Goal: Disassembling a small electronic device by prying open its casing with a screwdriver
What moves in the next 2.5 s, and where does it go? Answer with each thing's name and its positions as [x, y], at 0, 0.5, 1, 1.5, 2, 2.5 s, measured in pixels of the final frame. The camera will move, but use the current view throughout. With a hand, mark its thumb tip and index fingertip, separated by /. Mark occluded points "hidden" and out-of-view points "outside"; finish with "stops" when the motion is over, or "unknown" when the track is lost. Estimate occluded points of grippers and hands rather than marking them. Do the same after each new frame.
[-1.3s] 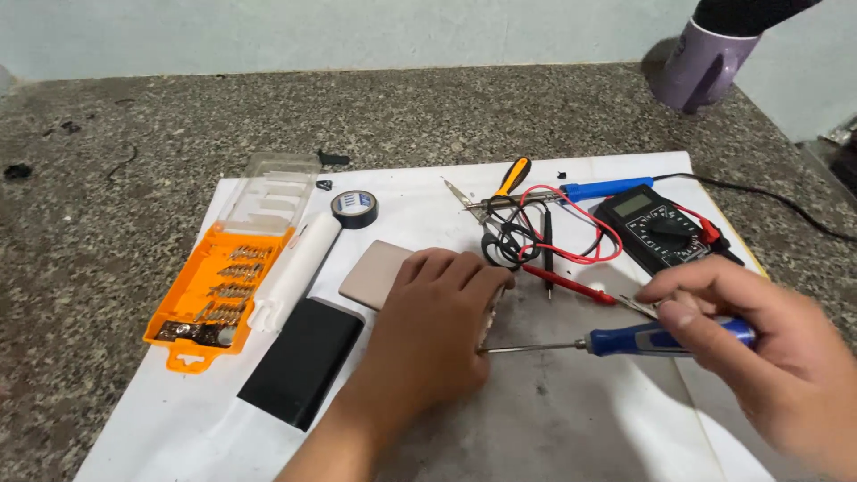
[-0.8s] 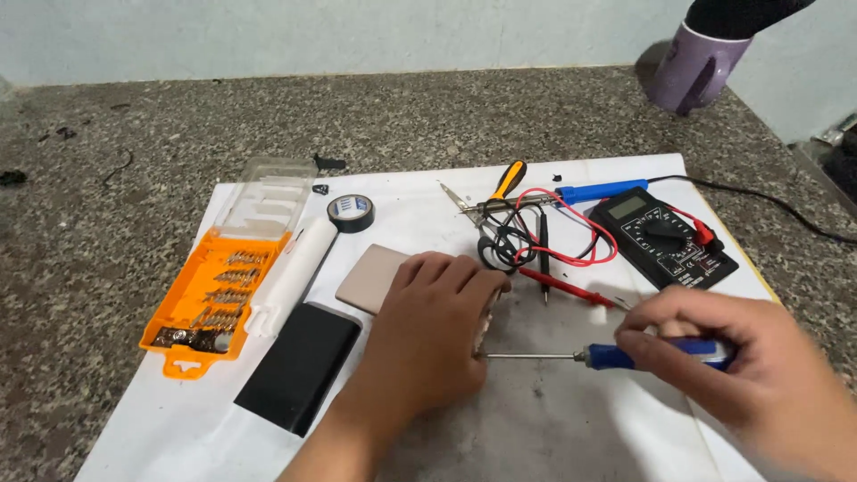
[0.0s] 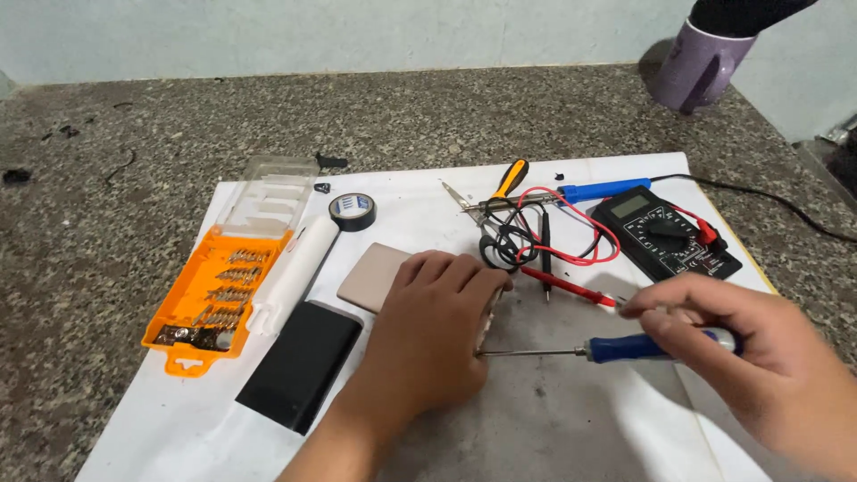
right hand: [651, 319]/[628, 323] [640, 325]/[607, 378] [647, 343]/[617, 315] [639, 353]/[609, 343] [651, 304]/[615, 341] [636, 330]/[615, 340]

